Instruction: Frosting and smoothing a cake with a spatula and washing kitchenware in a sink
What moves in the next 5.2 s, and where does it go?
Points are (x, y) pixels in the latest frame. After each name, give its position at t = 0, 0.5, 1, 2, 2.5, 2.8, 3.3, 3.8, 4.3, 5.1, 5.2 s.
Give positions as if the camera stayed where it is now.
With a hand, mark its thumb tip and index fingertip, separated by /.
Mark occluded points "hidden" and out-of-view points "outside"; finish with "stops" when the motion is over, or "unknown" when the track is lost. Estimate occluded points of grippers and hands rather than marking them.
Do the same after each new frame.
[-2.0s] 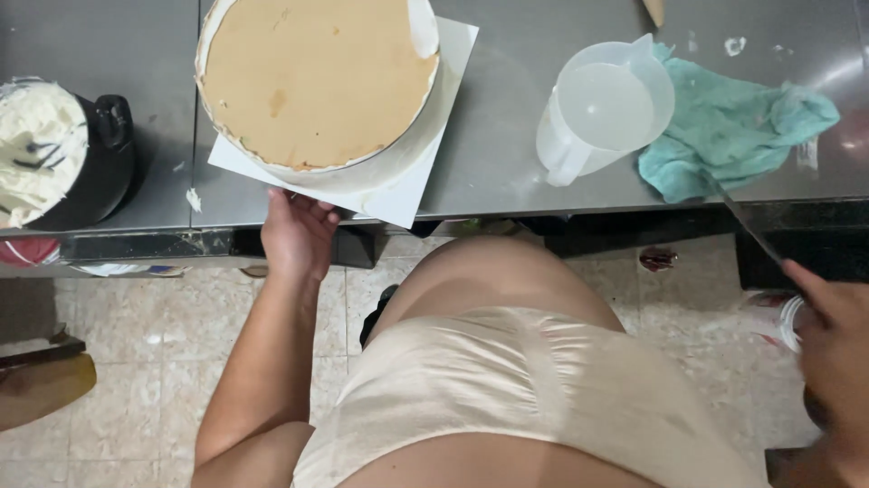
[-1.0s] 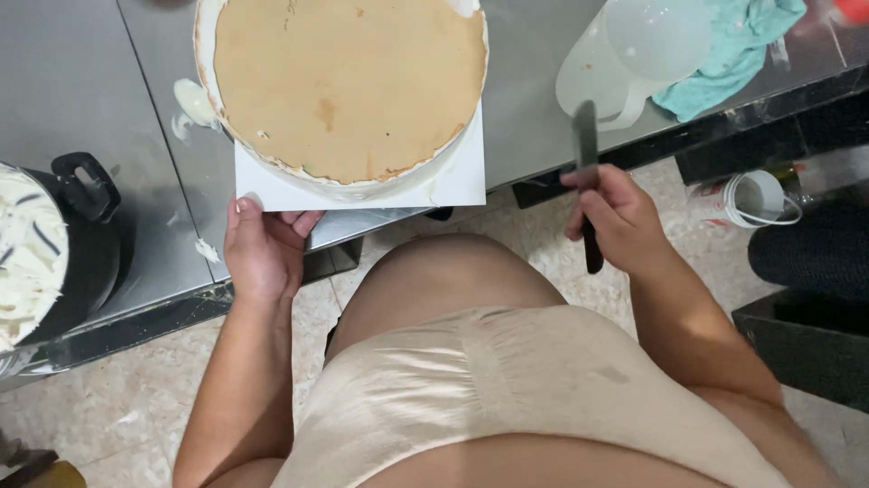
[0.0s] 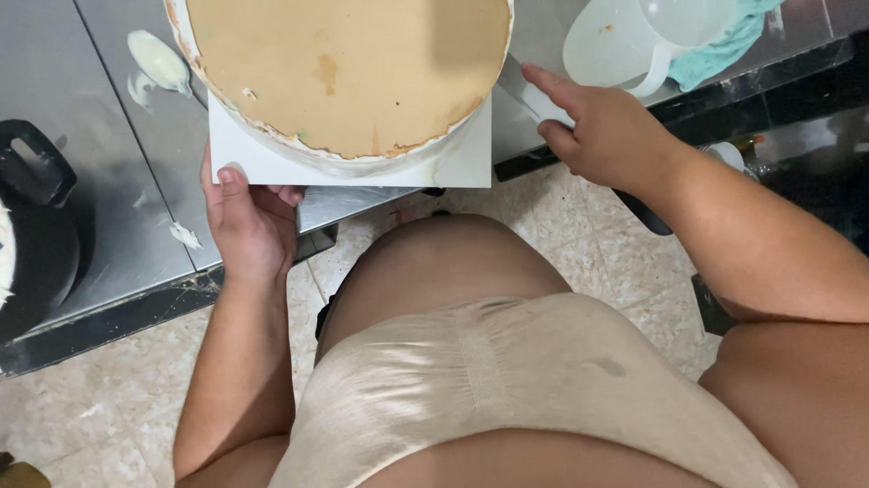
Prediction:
round frosted cake on white square board: (345, 49) (344, 52) (346, 48) (346, 47) (347, 45) (347, 47) (347, 43) (344, 39) (333, 25) (367, 21) (367, 21)
metal icing spatula with black handle: (559, 119) (554, 122) (551, 137) (548, 157) (542, 162) (541, 164) (530, 191) (552, 149) (640, 178) (603, 167) (531, 224)
left hand: (226, 166)/(220, 132) (223, 167)/(219, 131) (229, 167)/(227, 134) (271, 197)/(259, 177) (305, 205)/(285, 181) (315, 206)/(292, 183) (317, 208)/(294, 183) (342, 210)/(322, 184) (333, 211)/(307, 183) (375, 256)/(376, 245) (311, 279)/(299, 265)
right hand: (546, 127)/(526, 64) (543, 133)/(522, 73) (541, 152)/(521, 90) (539, 166)/(517, 110) (534, 172)/(513, 115) (533, 176)/(512, 117) (523, 201)/(497, 146) (538, 153)/(523, 92) (630, 189)/(634, 118) (606, 188)/(560, 157) (533, 236)/(488, 200)

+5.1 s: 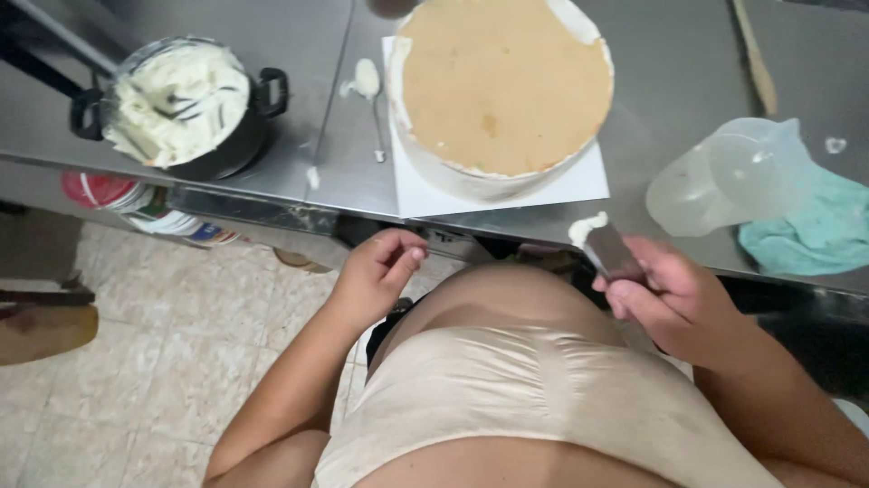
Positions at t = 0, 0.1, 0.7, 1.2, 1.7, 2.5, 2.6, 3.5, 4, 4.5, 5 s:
round frosted cake on white square board: (500, 98) (500, 98) (500, 98) (500, 98) (500, 98) (496, 96) (497, 97) (470, 103) stops
metal icing spatula with black handle: (625, 268) (536, 264) (245, 112) (290, 173) (486, 326) (575, 361) (563, 353) (554, 262) (558, 251) (542, 258) (534, 259)
left hand: (419, 251)/(424, 246) (368, 237)/(366, 224) (135, 134)/(75, 128) (139, 132)/(89, 116) (166, 155)/(137, 106) (367, 98)/(373, 84) (381, 138)/(375, 115) (362, 144)/(368, 133) (369, 153)/(382, 139) (371, 159)/(381, 143) (382, 175)/(391, 158)
right hand: (621, 286)/(593, 246) (534, 275)/(512, 230) (266, 154)/(243, 111) (308, 212)/(295, 164) (478, 328)/(508, 278) (567, 365)/(589, 322) (557, 357)/(567, 319) (549, 250)/(564, 210) (549, 241)/(572, 198) (534, 256)/(549, 210) (523, 258)/(540, 211)

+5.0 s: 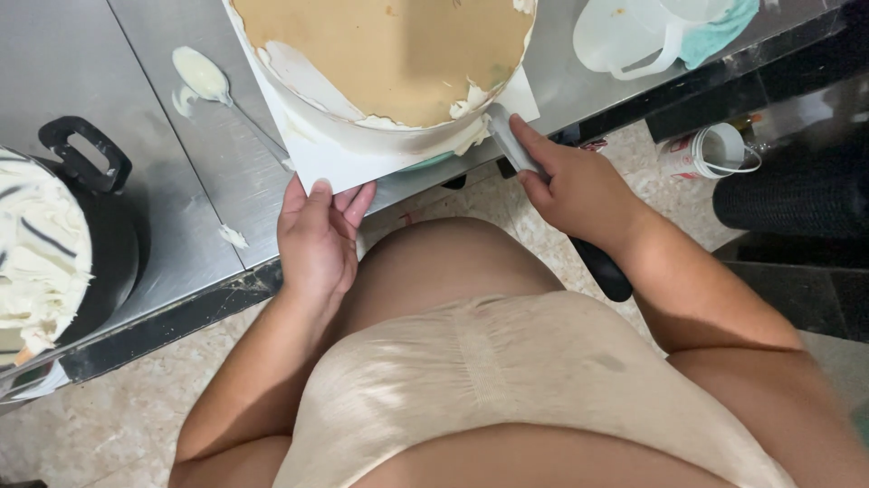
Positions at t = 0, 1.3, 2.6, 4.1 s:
metal icing spatula with black handle: (535, 174) (446, 256) (542, 179) (370, 245)
left hand: (321, 182)/(312, 155) (320, 248)/(313, 211) outside (10, 385)/outside
right hand: (525, 180)/(512, 121) (446, 259)/(413, 209) (541, 182)/(540, 142) (370, 254)/(342, 222)

